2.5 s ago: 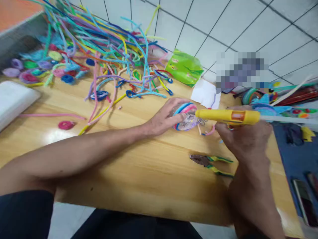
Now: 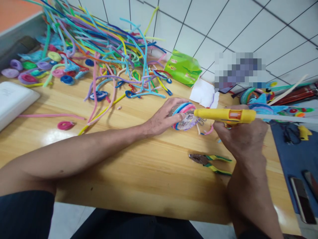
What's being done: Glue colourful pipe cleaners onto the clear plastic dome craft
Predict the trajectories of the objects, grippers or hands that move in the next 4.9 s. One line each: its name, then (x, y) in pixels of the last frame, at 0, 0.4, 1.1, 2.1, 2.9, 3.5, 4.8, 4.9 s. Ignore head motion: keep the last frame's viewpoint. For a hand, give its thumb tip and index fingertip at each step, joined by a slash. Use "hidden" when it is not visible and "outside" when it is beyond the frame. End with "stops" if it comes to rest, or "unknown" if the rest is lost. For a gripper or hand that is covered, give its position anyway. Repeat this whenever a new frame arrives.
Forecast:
yellow hot glue gun: (227, 116) (261, 108) (256, 131) (242, 121) stops
light purple pipe cleaner: (211, 104) (211, 104) (211, 104) (211, 104) (212, 114) (226, 110) (209, 95) (210, 96)
right hand: (218, 119)/(218, 112) (231, 110)/(236, 110) (242, 131)/(244, 137) (233, 127)/(237, 124) (193, 128)/(187, 127) (207, 115)/(209, 113) (189, 110)/(192, 109) (188, 111)/(191, 109)

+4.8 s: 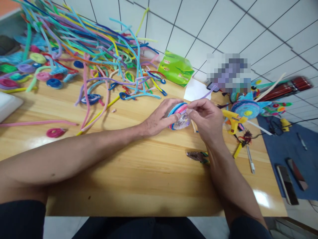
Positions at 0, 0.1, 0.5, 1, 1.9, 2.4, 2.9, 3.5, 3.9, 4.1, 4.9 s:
light purple pipe cleaner: (205, 96) (205, 96) (205, 96) (204, 97) (200, 97) stops

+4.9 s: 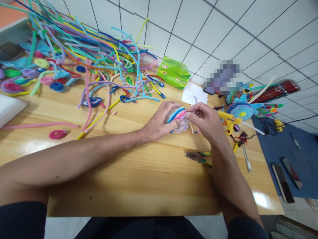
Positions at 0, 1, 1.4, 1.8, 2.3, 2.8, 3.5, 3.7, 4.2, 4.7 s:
light purple pipe cleaner: (195, 101) (194, 104) (195, 103) (195, 103) (196, 103) (195, 103) (195, 103) (195, 102) (200, 99) (202, 98)
right hand: (184, 115)/(186, 114) (184, 116)/(187, 117) (184, 115)/(186, 116) (183, 116)/(186, 116) (183, 117)/(186, 116) (182, 118)/(186, 116) (182, 117)/(185, 116) (184, 115)/(187, 113) (182, 115)/(185, 115) (184, 122)/(180, 123)

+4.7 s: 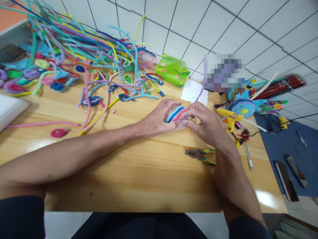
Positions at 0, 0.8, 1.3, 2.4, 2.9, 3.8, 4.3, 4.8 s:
light purple pipe cleaner: (200, 94) (204, 98) (204, 97) (201, 98) (201, 97) (203, 99) (206, 103) (206, 103)
right hand: (183, 119)/(179, 121) (186, 115)/(185, 116) (185, 116)/(186, 117) (182, 117)/(184, 115) (185, 116)/(185, 115) (184, 119)/(182, 121) (184, 119)/(187, 118) (181, 120)/(186, 118)

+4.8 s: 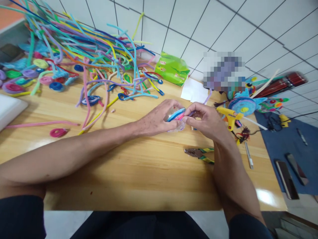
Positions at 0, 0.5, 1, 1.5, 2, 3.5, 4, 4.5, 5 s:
light purple pipe cleaner: (206, 102) (207, 101) (201, 107) (205, 103) (198, 109) (191, 96) (187, 91) (187, 95) (184, 101)
left hand: (180, 124)/(182, 111) (178, 123)/(182, 107) (176, 121)/(180, 104) (179, 121)/(181, 108) (176, 122)/(181, 106) (179, 112)/(179, 102) (180, 110)/(179, 102) (179, 115)/(180, 102) (177, 121)/(182, 102)
right hand: (180, 119)/(185, 117) (183, 117)/(186, 115) (182, 114)/(187, 112) (181, 117)/(185, 114) (182, 115)/(186, 111) (175, 122)/(176, 105) (174, 123)/(177, 104) (173, 124)/(176, 107) (173, 124)/(175, 108)

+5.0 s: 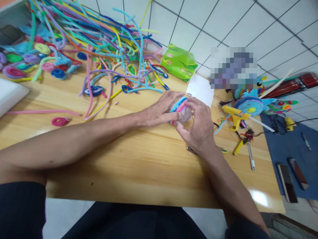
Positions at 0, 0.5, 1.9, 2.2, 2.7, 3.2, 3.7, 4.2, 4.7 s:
yellow hot glue gun: (236, 114) (236, 114) hidden (260, 103) (219, 105) stops
light purple pipe cleaner: (191, 96) hidden (202, 89) (200, 84) stops
left hand: (182, 117)/(188, 98) (185, 111)/(187, 99) (181, 116)/(185, 98) (180, 112)/(182, 96) stops

